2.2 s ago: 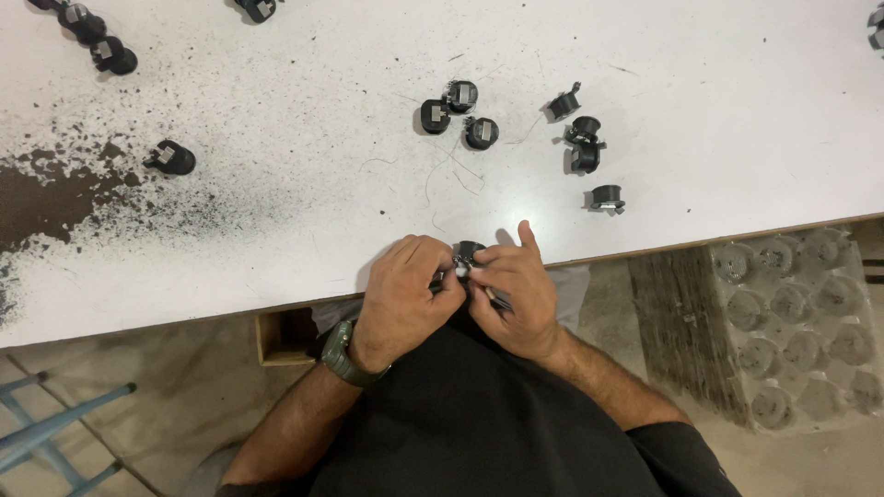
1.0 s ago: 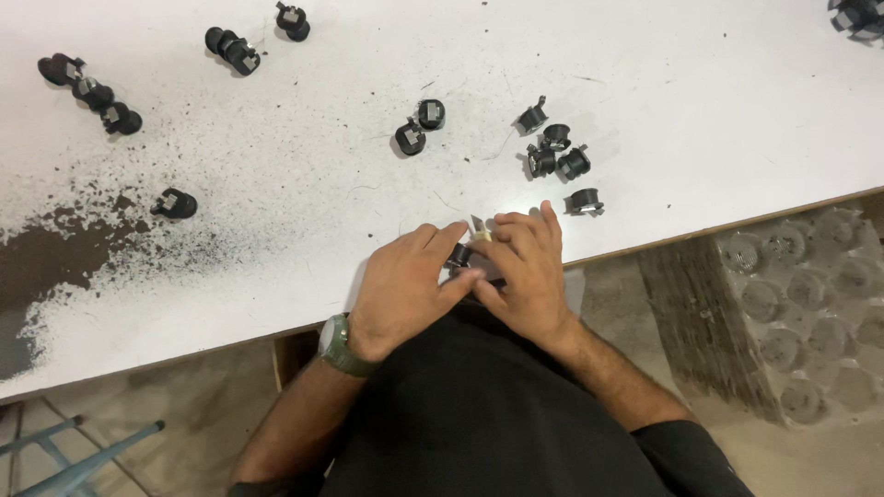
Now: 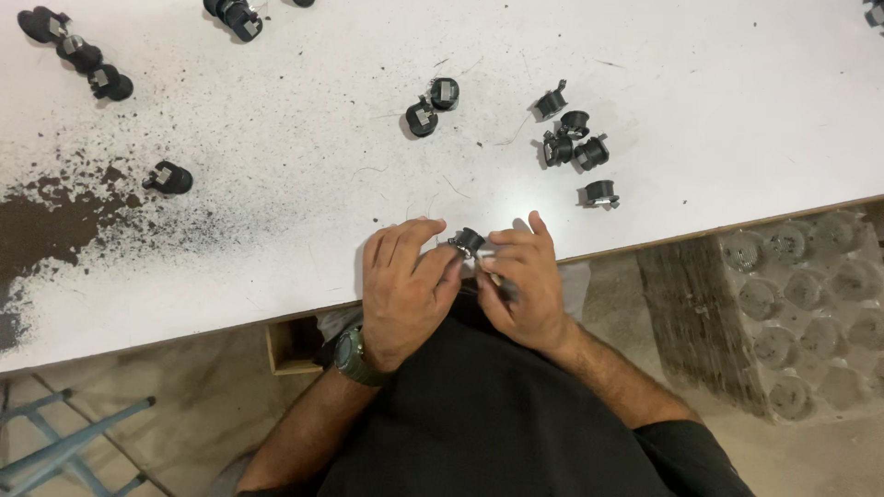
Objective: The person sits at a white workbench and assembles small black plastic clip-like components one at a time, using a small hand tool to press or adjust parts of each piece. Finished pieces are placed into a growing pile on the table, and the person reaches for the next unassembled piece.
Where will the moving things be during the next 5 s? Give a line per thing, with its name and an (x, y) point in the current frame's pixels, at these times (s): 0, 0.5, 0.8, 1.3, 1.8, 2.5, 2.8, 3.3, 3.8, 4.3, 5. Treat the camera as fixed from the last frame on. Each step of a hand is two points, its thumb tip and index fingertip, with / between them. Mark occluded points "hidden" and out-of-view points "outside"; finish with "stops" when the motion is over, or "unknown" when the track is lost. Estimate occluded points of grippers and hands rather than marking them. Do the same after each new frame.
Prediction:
small blade tool with taped handle: (495, 279) (494, 282) (494, 281) (495, 282) (492, 256) (488, 220) (484, 227) (485, 227) (500, 235) (497, 288) (514, 217)
black plastic spool component: (468, 242) (468, 241) (467, 240) (467, 242) (464, 243) (465, 245) (460, 250) (467, 252) (470, 252) (476, 255) (549, 163)
left hand: (453, 261)/(447, 251) (456, 260)/(453, 248) (453, 263)/(452, 258) (452, 260)/(448, 253) (452, 264)/(454, 253) (447, 259)/(443, 247) (439, 265)/(435, 253) (451, 256)/(446, 245) (448, 260)/(440, 259) (464, 267)/(452, 270) (422, 174)/(387, 133)
right hand: (484, 273)/(486, 264) (480, 275)/(482, 266) (481, 274)/(482, 265) (482, 273)/(483, 266) (477, 275)/(473, 267) (467, 262)/(475, 234) (464, 266)/(473, 240) (469, 268)/(474, 243) (480, 270)/(490, 251) (487, 280)/(489, 272) (516, 233)/(517, 217)

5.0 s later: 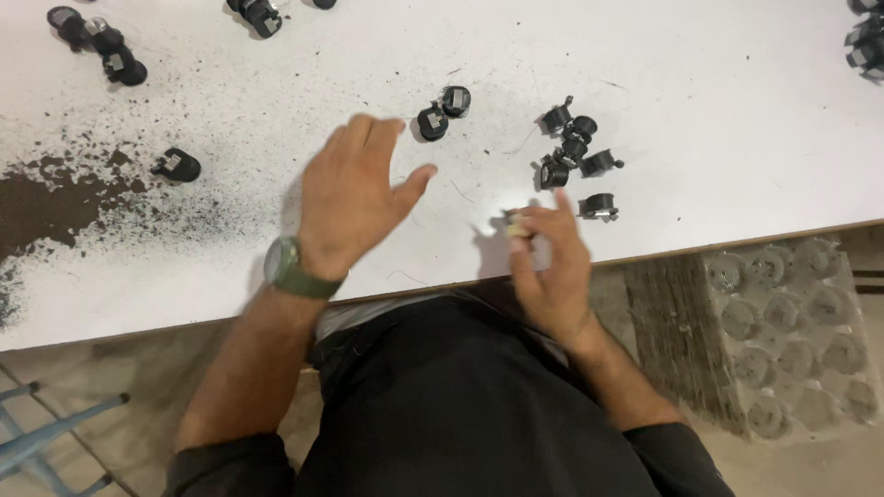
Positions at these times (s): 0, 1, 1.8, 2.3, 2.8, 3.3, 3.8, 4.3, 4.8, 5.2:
small blade tool with taped handle: (515, 225) (490, 225) (493, 232) (497, 259) (490, 287) (489, 288) (494, 249) (500, 210) (493, 228) (495, 233)
black plastic spool component: (432, 123) (472, 243) (472, 248) (469, 247) (470, 244) (470, 244) (469, 243) (474, 235) (482, 244) (483, 248)
left hand: (427, 178)/(395, 136) (463, 249)/(461, 243) (432, 273)/(428, 271) (453, 265)/(448, 253) (455, 270)/(454, 264) (450, 262)/(448, 257) (448, 267)/(450, 256) (458, 242)/(450, 217) (455, 265)/(457, 251) (448, 257)/(443, 245)
right hand: (516, 241)/(519, 224) (469, 266)/(479, 237) (466, 269)/(484, 244) (488, 277)/(494, 268) (474, 278)/(479, 269) (475, 279)/(479, 271) (477, 275)/(473, 267) (476, 261)/(486, 226) (473, 266)/(482, 239) (474, 272)/(483, 245)

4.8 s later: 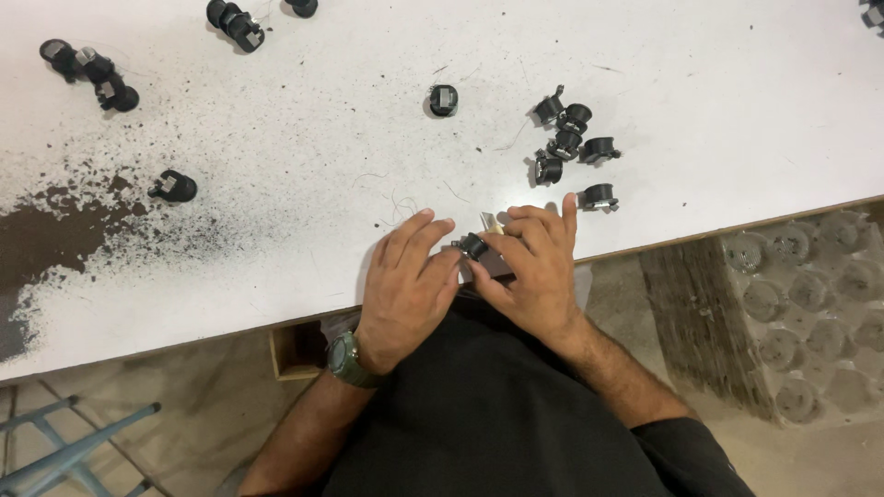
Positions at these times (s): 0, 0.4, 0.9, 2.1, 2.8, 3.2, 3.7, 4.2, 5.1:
small blade tool with taped handle: (493, 225) (495, 230) (497, 288) (459, 180) (511, 204) (483, 215) (505, 252) (496, 285) (494, 287)
black plastic spool component: (472, 247) (473, 251) (471, 256) (582, 170) stops
black plastic spool component: (443, 99) (443, 99) (443, 99) (386, 125) (423, 154) (468, 242) stops
left hand: (456, 266)/(456, 251) (447, 258)/(442, 246) (461, 268)/(454, 264) (389, 115)/(382, 103) (432, 169)/(427, 133) (452, 258)/(460, 239) (463, 269)/(454, 252) (461, 268)/(460, 255) (451, 268)/(452, 260)
right hand: (475, 265)/(483, 237) (477, 270)/(484, 243) (484, 280)/(489, 271) (456, 190)/(460, 159) (511, 228)/(501, 216) (468, 261)/(477, 229) (491, 271)/(492, 259) (484, 280)/(487, 269) (479, 279)/(482, 272)

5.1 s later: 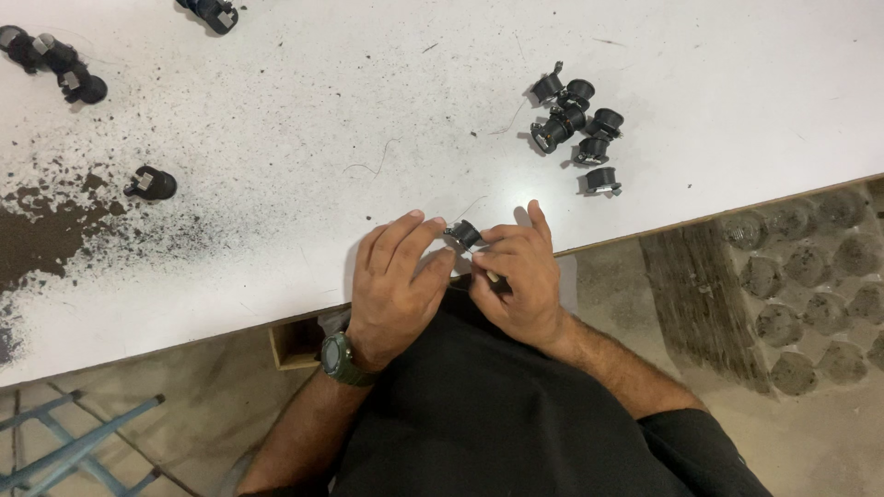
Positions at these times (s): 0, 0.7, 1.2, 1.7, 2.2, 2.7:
small blade tool with taped handle: (492, 276) (493, 275) (492, 277) (492, 202) (494, 212) (495, 216)
left hand: (447, 258)/(448, 250) (450, 249)/(448, 243) (450, 251)/(452, 242) (441, 245)/(449, 208) (444, 254)/(444, 243) (451, 270)/(449, 254)
right hand: (477, 268)/(480, 262) (481, 267)/(483, 260) (478, 262)/(476, 256) (484, 250)/(488, 218) (476, 261)/(478, 232) (468, 260)/(480, 233)

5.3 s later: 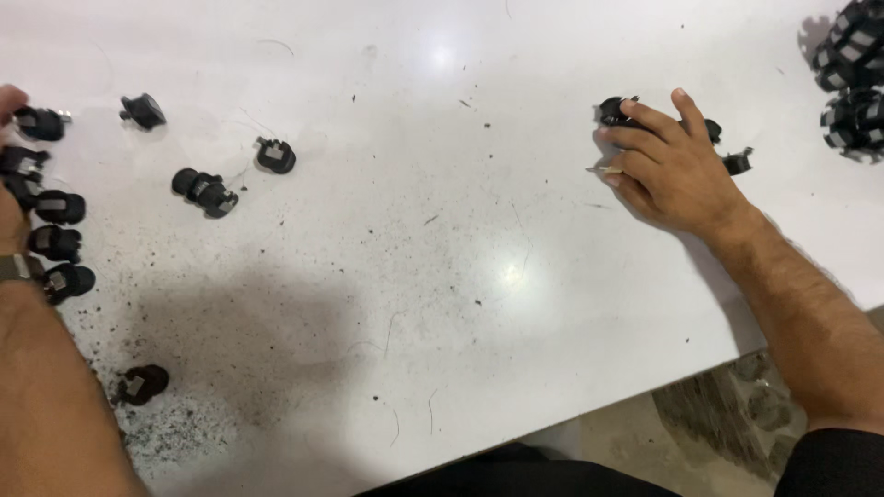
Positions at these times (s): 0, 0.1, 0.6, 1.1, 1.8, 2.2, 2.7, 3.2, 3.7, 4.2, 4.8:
small blade tool with taped handle: (609, 170) (626, 118) (758, 113) (693, 79) (575, 323) (516, 379) (515, 359) (488, 361) (498, 353) stops
black plastic spool component: (142, 384) (142, 384) (150, 383) (182, 367) (338, 390) (337, 395) (462, 383) (471, 392) (477, 382) (476, 384) (474, 377)
pile of black spool components: (666, 134) (650, 75) (837, 66) (837, 66) (837, 66) hidden hidden hidden hidden hidden hidden
bunch of black spool components: hidden (56, 201) (70, 196) (196, 201) (438, 292) stops
right hand: (607, 172)/(617, 170) (624, 121)/(632, 119) (736, 117)/(748, 117) (689, 73)/(695, 77) (571, 329)/(559, 321) (511, 389)/(516, 376) (516, 386)/(508, 375) (483, 411)/(474, 380) (480, 403)/(483, 371) stops

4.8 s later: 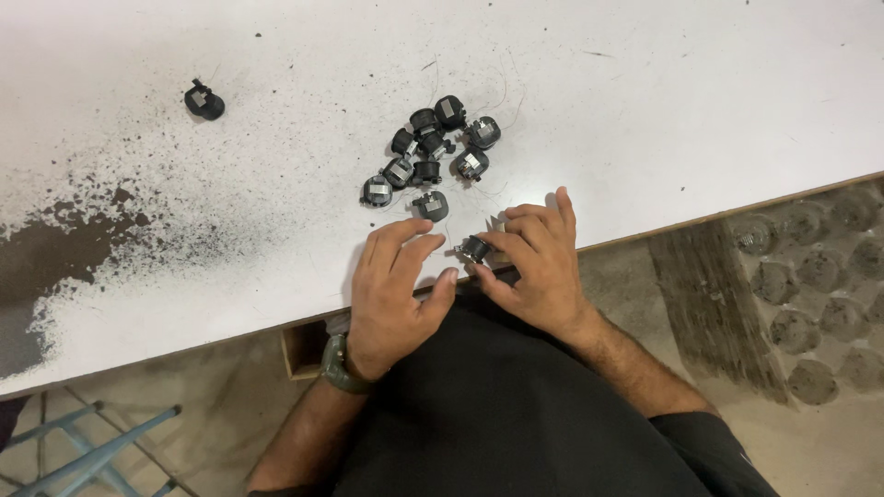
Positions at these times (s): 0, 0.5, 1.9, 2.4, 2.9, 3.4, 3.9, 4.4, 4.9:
small blade tool with taped handle: (497, 225) (498, 281) (493, 293) (508, 259) (496, 228) (497, 231) (488, 242) stops
black plastic spool component: (474, 248) (475, 250) (472, 253) (470, 250) (471, 251) (473, 254) (466, 264) stops
left hand: (444, 272)/(434, 244) (466, 271)/(458, 257) (457, 271)/(457, 262) (446, 270)/(436, 247) (445, 264)/(443, 254) (447, 264)/(447, 253) (445, 263)/(442, 259) (445, 258)/(442, 252) (452, 273)/(450, 267)
right hand: (477, 267)/(482, 236) (488, 281)/(499, 271) (481, 285)/(482, 281) (498, 272)/(488, 266) (475, 270)/(485, 243) (474, 272)/(487, 248) (471, 282)/(479, 256) stops

